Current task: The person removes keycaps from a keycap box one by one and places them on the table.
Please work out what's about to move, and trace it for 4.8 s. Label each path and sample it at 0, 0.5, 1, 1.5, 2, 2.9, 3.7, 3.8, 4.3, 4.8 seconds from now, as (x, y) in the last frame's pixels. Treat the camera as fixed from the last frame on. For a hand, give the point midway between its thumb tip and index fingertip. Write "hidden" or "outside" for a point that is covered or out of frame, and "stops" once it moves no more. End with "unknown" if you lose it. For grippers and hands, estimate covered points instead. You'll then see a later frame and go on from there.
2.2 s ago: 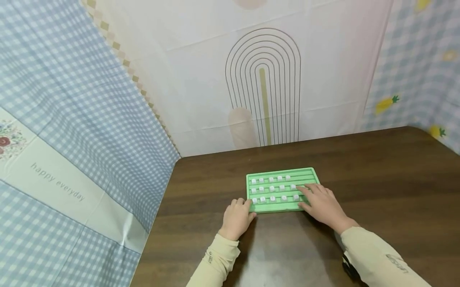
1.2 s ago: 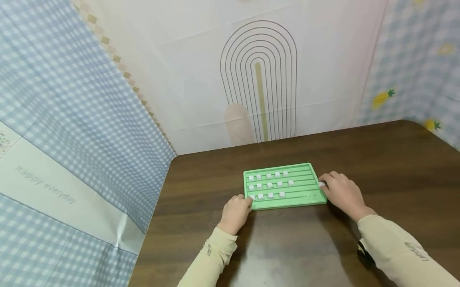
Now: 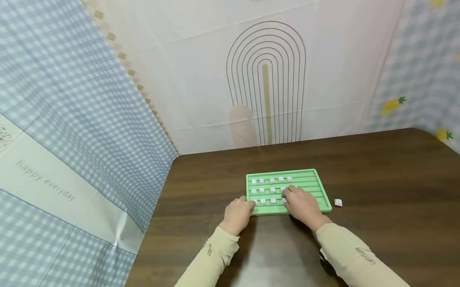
white keycap: (285, 200) (338, 192) (342, 196) (346, 201) stops
white keycap: (273, 200) (273, 200) (273, 200) (273, 200) (287, 193) hidden (358, 206) stops
white keycap: (263, 201) (263, 201) (263, 201) (263, 201) (263, 201) (263, 201) (263, 201) (268, 197) (370, 202) hidden
right hand: (284, 200) (336, 192) (334, 190) (274, 200) (288, 193) (337, 193) (264, 200) (272, 197) (367, 204) unknown

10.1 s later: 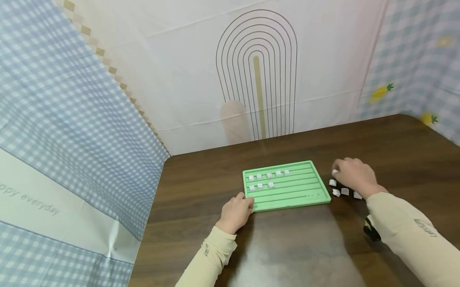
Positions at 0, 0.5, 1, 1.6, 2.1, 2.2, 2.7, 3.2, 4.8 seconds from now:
white keycap: (335, 172) (339, 177) (344, 181) stops
white keycap: (271, 185) (271, 185) (270, 186) (273, 183) (342, 179) (356, 178) (354, 181) stops
right hand: (332, 172) (331, 172) (272, 185) (276, 180) unknown

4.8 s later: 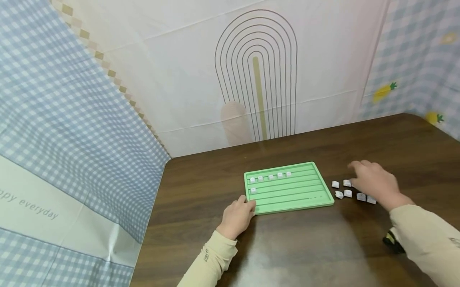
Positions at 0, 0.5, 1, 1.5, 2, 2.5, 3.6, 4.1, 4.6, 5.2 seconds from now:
white keycap: (254, 190) (254, 190) (252, 191) (283, 175) hidden hidden (378, 188) stops
white keycap: (289, 174) (289, 174) (289, 174) (289, 174) (289, 174) (289, 174) (287, 171) (337, 196) hidden hidden

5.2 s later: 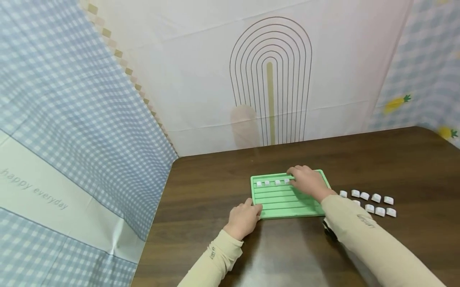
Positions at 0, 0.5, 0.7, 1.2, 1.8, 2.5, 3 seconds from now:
white keycap: (287, 181) (286, 181) (289, 179) (367, 214) (367, 217) (368, 221) hidden
right hand: (290, 178) (287, 181) (291, 180) (364, 213) (335, 196) (278, 183) (285, 179)

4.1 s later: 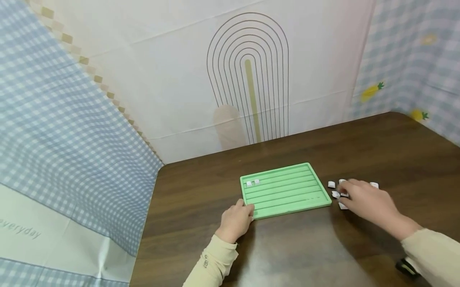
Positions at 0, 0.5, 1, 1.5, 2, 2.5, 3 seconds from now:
white keycap: (257, 182) (257, 182) (255, 183) (289, 180) (379, 209) stops
right hand: (339, 196) (260, 180) (255, 182) (289, 182) (376, 211) (321, 190) (247, 182)

